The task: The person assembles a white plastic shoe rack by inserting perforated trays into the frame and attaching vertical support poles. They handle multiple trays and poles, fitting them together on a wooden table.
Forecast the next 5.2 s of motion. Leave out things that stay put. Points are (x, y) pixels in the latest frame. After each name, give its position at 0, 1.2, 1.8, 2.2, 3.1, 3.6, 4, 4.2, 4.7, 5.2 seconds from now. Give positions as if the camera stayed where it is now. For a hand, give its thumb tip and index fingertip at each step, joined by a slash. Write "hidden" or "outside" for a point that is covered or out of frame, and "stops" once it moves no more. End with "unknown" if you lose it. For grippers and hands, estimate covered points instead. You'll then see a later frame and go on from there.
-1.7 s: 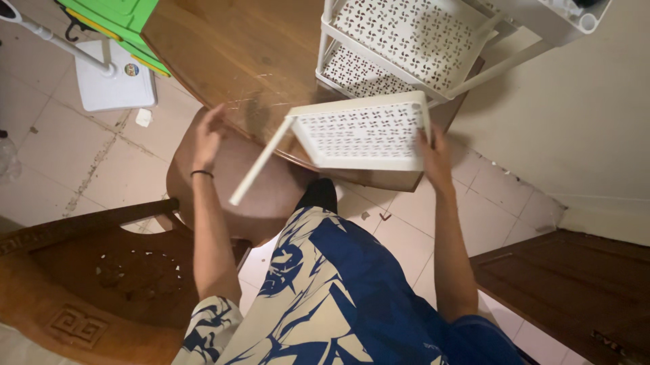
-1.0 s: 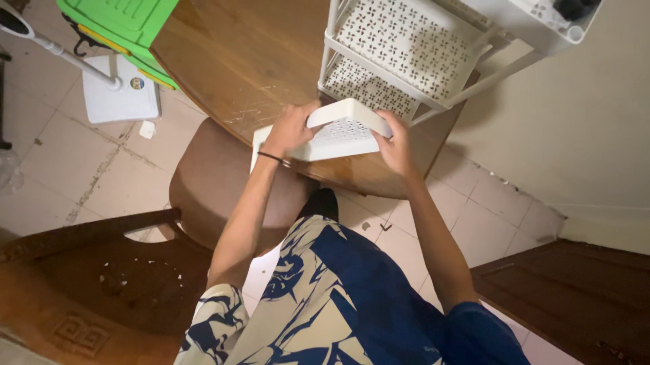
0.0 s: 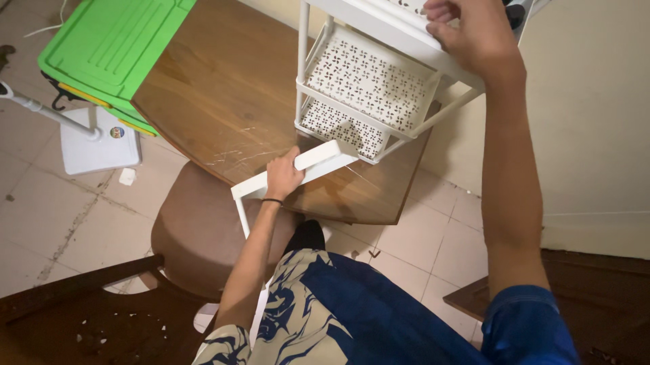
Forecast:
white perforated tray with attached pole: (300, 169) (265, 184) (260, 201) (261, 198) stops
white plastic support pole: hidden (425, 101) (335, 196) (336, 197) (338, 198) (338, 195) (336, 193) (336, 193) (333, 188) (333, 187)
left hand: (301, 163)/(297, 159) (283, 178)/(279, 167) (307, 178)/(306, 154) (310, 176)/(306, 158) (311, 175)/(307, 158) (313, 172)/(307, 156) (312, 172)/(305, 156) (310, 172)/(305, 155) (310, 171)/(303, 152) (311, 170)/(307, 150)
right hand: (434, 28)/(433, 10) (449, 150)/(445, 149) (354, 218)/(351, 222) (351, 220)/(348, 219) (348, 220)/(352, 210) (350, 216)/(352, 208) (350, 216)/(354, 207) (347, 216)/(352, 205) (345, 209)/(349, 201) (342, 205)/(345, 199)

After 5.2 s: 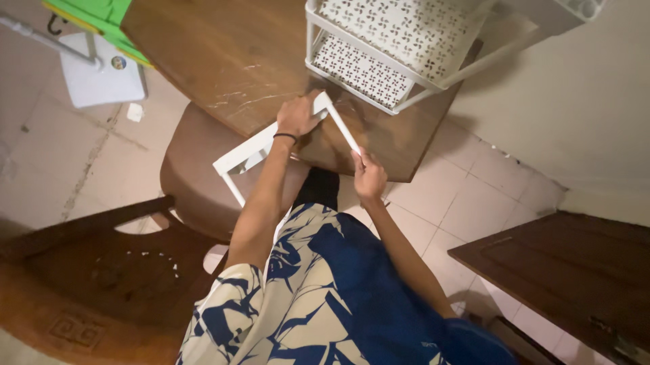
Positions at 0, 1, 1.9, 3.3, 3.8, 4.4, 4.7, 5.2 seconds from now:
white perforated tray with attached pole: (270, 137) (271, 137) (271, 139) (273, 140) (272, 102) (298, 81) (299, 92) (301, 97)
white plastic support pole: (347, 135) (349, 137) (350, 138) (350, 134) (336, 129) (334, 141) (330, 153) (330, 159)
left hand: (325, 114)/(322, 90) (324, 113)/(322, 92) (322, 116)/(325, 100) (319, 112)/(324, 97) (284, 103)/(281, 68) (285, 125)/(284, 86) (280, 97)/(279, 79) (314, 85)/(303, 52)
right hand: (355, 154)/(359, 149) (358, 158)/(362, 147) (355, 155)/(361, 149) (358, 150)/(356, 154) (358, 164)/(356, 151) (352, 159)/(352, 140) (345, 167)/(344, 150) (344, 173)/(344, 156)

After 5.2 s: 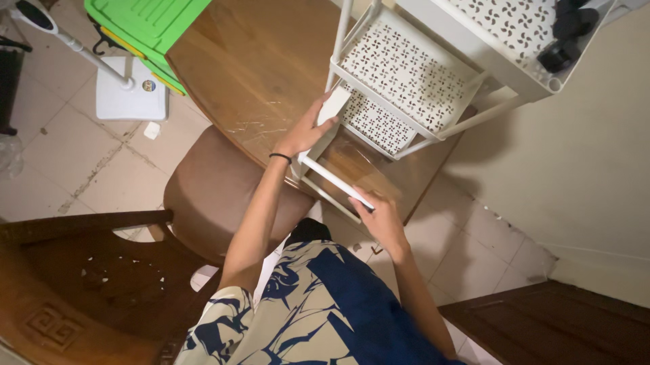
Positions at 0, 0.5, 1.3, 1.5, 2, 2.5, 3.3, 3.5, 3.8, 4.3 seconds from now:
white perforated tray with attached pole: (323, 128) (325, 128) (329, 122) (328, 116) (333, 103) (338, 110) (338, 116) stops
white plastic support pole: (341, 186) (342, 185) (342, 180) (342, 177) (348, 166) (356, 177) (360, 185) (366, 183) (359, 179) (367, 179)
left hand: (336, 119)/(330, 91) (335, 129)/(331, 90) (342, 126)/(340, 88) (340, 121)/(344, 90) (343, 105)/(344, 77) (347, 112)/(348, 82) (348, 119)/(350, 91) stops
right hand: (352, 200)/(354, 185) (352, 199)/(356, 186) (354, 196)/(358, 183) (356, 193)/(361, 178) (363, 181)/(367, 163) (367, 189)/(370, 173) (367, 193)/(370, 178) (368, 188)/(371, 177) (364, 187)/(369, 178) (465, 96)/(471, 85)

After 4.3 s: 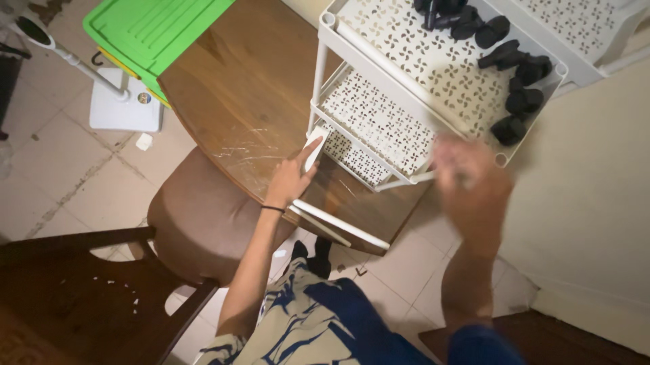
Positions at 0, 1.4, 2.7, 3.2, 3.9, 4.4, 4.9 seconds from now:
white perforated tray with attached pole: (312, 157) (316, 164) (292, 162) (289, 159) (291, 160) (286, 155) (292, 153)
white plastic support pole: (340, 224) (349, 229) (308, 241) (308, 233) (308, 235) (298, 233) (305, 231)
white plastic support pole: (404, 81) (519, 116) (336, 171) (320, 168) (348, 179) (350, 202) (348, 194)
left hand: (317, 166)/(319, 136) (322, 170)/(325, 140) (295, 172)/(278, 131) (296, 170)/(278, 137) (291, 170)/(283, 136) (289, 165)/(294, 130) (293, 165)/(298, 128)
right hand: (433, 155)/(439, 146) (490, 129)/(517, 105) (347, 204)/(348, 187) (338, 199)/(339, 184) (355, 206)/(344, 203) (355, 222)/(349, 220) (351, 217)/(348, 219)

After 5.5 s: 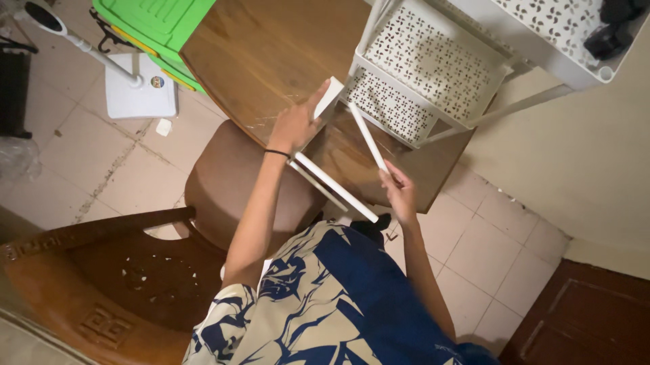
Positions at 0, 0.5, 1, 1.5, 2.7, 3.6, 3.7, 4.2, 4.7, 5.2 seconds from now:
white perforated tray with attached pole: (320, 109) (305, 123) (303, 127) (314, 125) (318, 125) (318, 128) (318, 128) (319, 137) (321, 143) (320, 146)
white plastic support pole: (337, 188) (324, 205) (318, 210) (329, 202) (335, 202) (342, 201) (339, 202) (346, 205) (354, 208) (349, 212)
white plastic support pole: (371, 143) (370, 150) (367, 144) (373, 143) (376, 133) (373, 131) (371, 131) (374, 136) (383, 146) (382, 153)
left hand: (319, 122)/(326, 79) (325, 112)/(326, 84) (326, 118)/(326, 92) (325, 118)/(330, 95) (324, 119)/(324, 96) (323, 126)/(319, 94) (323, 128)/(319, 89) (322, 136)/(320, 93) (331, 141)/(331, 111) (327, 147)/(337, 121)
right hand: (382, 175)/(384, 162) (383, 179)/(387, 168) (382, 176)/(386, 166) (384, 172)/(391, 166) (395, 159)/(396, 144) (387, 148)/(392, 135) (383, 150)/(385, 133) (383, 149)/(385, 134) (385, 156)/(387, 141) (384, 159)/(385, 148)

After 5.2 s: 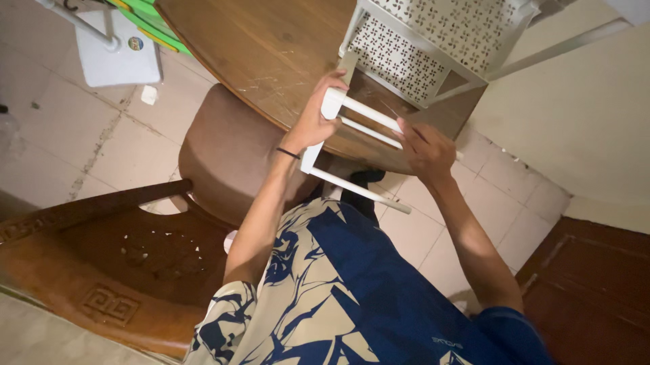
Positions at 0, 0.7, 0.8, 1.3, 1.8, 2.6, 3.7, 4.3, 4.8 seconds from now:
white perforated tray with attached pole: (326, 120) (322, 119) (322, 120) (327, 123) (325, 119) (329, 118) (335, 117) (335, 112) (335, 106)
left hand: (334, 120)/(345, 91) (332, 118)/(339, 66) (332, 119)/(341, 68) (339, 123)/(355, 84) (335, 119)/(350, 76) (340, 120)/(354, 86) (341, 123)/(358, 95) (342, 112)/(353, 86) (355, 111)/(353, 86)
right hand: (398, 132)/(400, 120) (382, 124)/(389, 105) (378, 124)/(385, 104) (381, 129)/(389, 116) (375, 121)/(382, 105) (377, 125)/(383, 105) (374, 127)/(377, 117) (372, 124)/(382, 115) (374, 124)/(381, 107)

